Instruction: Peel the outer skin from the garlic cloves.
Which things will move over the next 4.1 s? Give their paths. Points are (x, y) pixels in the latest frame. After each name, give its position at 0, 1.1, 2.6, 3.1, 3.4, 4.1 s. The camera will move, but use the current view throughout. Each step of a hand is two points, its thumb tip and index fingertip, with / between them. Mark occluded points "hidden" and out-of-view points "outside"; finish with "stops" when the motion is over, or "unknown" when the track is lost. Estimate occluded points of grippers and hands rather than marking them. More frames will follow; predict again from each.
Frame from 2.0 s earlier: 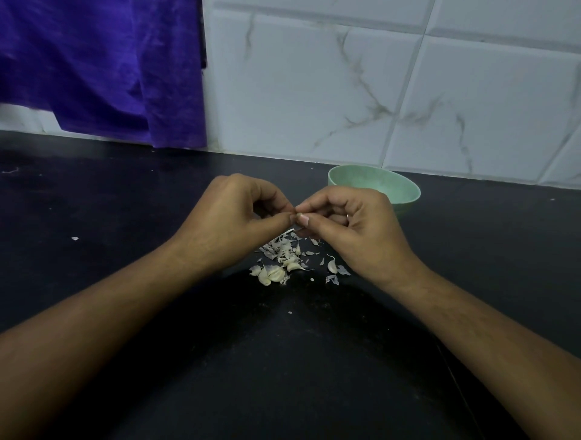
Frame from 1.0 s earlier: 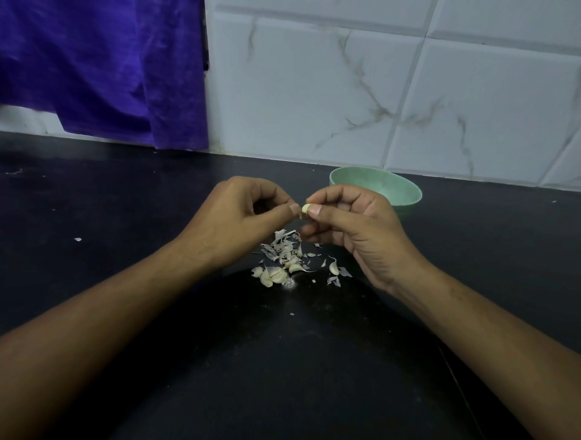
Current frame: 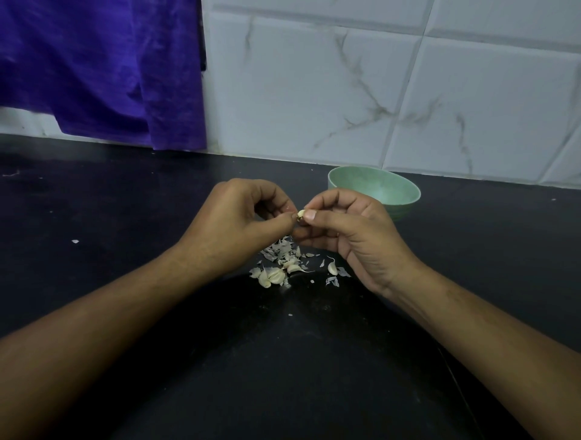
small garlic clove: (301, 214) (307, 201) (300, 208) (301, 210) (306, 212) hidden
left hand: (292, 217)/(293, 219) (284, 199)/(284, 211) (294, 206)/(293, 213) (300, 213)/(295, 212) stops
right hand: (305, 218)/(306, 214) (313, 206)/(302, 200) (305, 213)/(297, 201) (307, 213)/(304, 208) (305, 219)/(308, 212) (379, 169)/(374, 164)

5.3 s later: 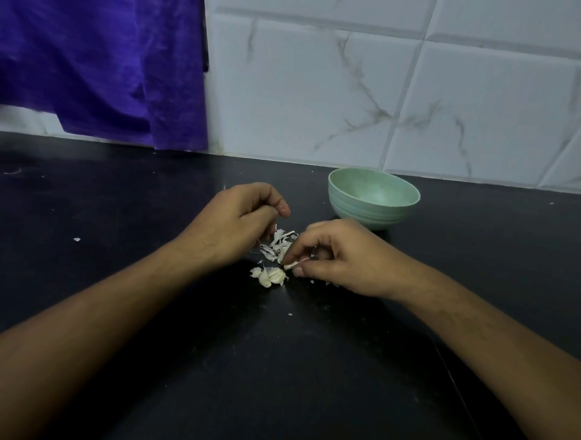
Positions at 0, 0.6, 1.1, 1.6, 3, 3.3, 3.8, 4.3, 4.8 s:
garlic clove with thin stem: (291, 265) (303, 225) (302, 220) (302, 212) (304, 207) (301, 214) (298, 211) (292, 208) (301, 204)
left hand: (267, 212)/(286, 217) (302, 222)/(296, 227) (293, 217)/(292, 225) (294, 212)/(294, 224) (289, 215)/(280, 214) (299, 209)/(295, 213) (293, 210)/(293, 218) (284, 212)/(292, 217) (295, 206)/(298, 212)
right hand: (296, 271)/(288, 265) (306, 228)/(306, 223) (308, 218)/(308, 211) (306, 220)/(301, 209) (309, 213)/(306, 206) (303, 220)/(301, 213) (301, 219)/(301, 212) (298, 214)/(298, 208) (307, 209)/(306, 204)

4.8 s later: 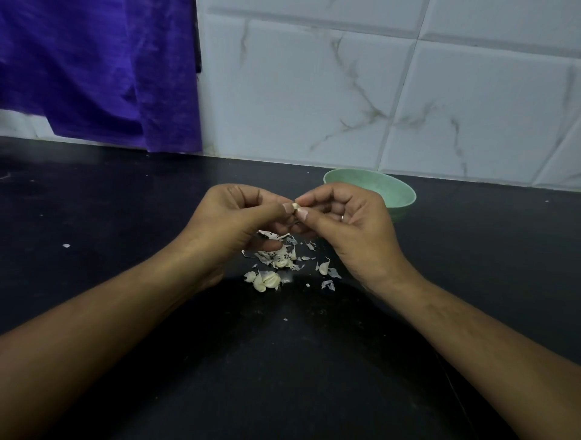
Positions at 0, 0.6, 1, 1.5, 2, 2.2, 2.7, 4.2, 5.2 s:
garlic clove with thin stem: (296, 207) (286, 212) (285, 215) (286, 219) (295, 211) (294, 211) (293, 206) (291, 213) (299, 209)
left hand: (290, 209)/(293, 215) (278, 215)/(283, 219) (279, 218)/(286, 223) (282, 223)/(287, 226) (293, 213)/(293, 216) (290, 216)/(291, 220) (285, 213)/(287, 219) (293, 213)/(285, 221) (288, 218)/(286, 217)
right hand: (302, 211)/(300, 206) (292, 218)/(292, 214) (292, 224)/(291, 217) (293, 225)/(289, 218) (300, 220)/(298, 211) (299, 220)/(298, 210) (297, 217)/(295, 207) (295, 218)/(295, 212) (307, 212)/(308, 207)

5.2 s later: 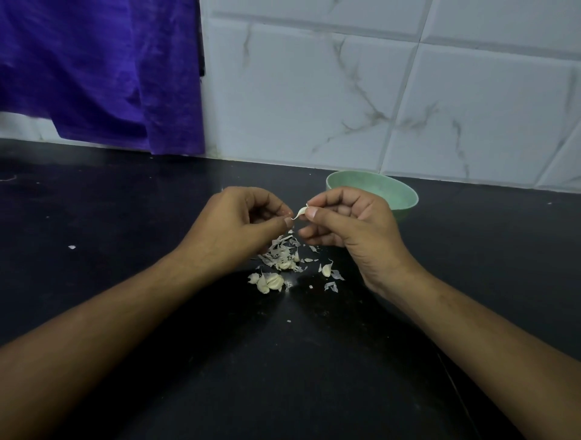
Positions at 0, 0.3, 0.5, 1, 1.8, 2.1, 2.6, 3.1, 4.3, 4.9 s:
garlic clove with thin stem: (302, 211) (301, 214) (300, 215) (292, 221) (291, 225) (294, 222) (304, 203) (311, 203) (298, 220) (295, 219)
left hand: (291, 220)/(289, 219) (292, 220)/(295, 219) (295, 222)/(295, 222) (291, 224)/(285, 231) (282, 230)/(281, 238) (285, 228)/(290, 236) (288, 231)/(285, 243) (284, 212)/(273, 225) (293, 220)/(291, 220) (282, 224)/(284, 229)
right hand: (310, 214)/(311, 209) (309, 215)/(311, 212) (307, 218)/(309, 213) (300, 226)/(296, 222) (301, 231)/(292, 225) (299, 236)/(293, 224) (306, 213)/(295, 208) (312, 210)/(307, 199) (302, 229)/(302, 220) (301, 222)/(300, 217)

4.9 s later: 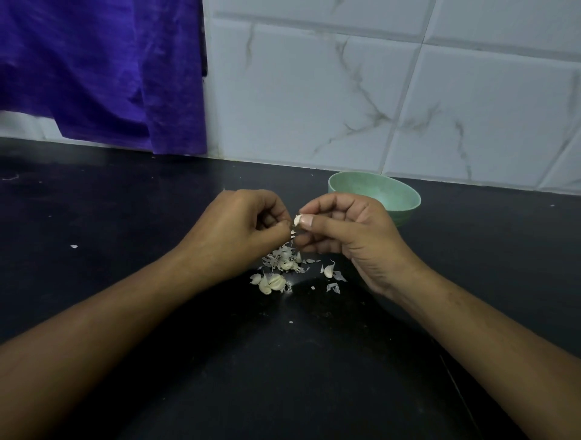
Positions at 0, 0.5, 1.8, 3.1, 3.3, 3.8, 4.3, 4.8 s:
garlic clove with thin stem: (298, 220) (299, 218) (301, 220) (298, 217) (296, 216) (299, 217) (310, 206) (302, 217)
left hand: (284, 225)/(286, 230) (298, 222)/(295, 220) (295, 219)/(291, 224) (295, 214)/(292, 223) (297, 218)/(292, 227) (291, 214)/(292, 228) (286, 207)/(291, 218) (295, 217)/(295, 221)
right hand: (303, 223)/(302, 217) (306, 225)/(307, 218) (300, 232)/(300, 215) (300, 227)/(302, 220) (301, 223)/(301, 218) (303, 225)/(296, 209) (314, 214)/(309, 201) (303, 224)/(302, 212)

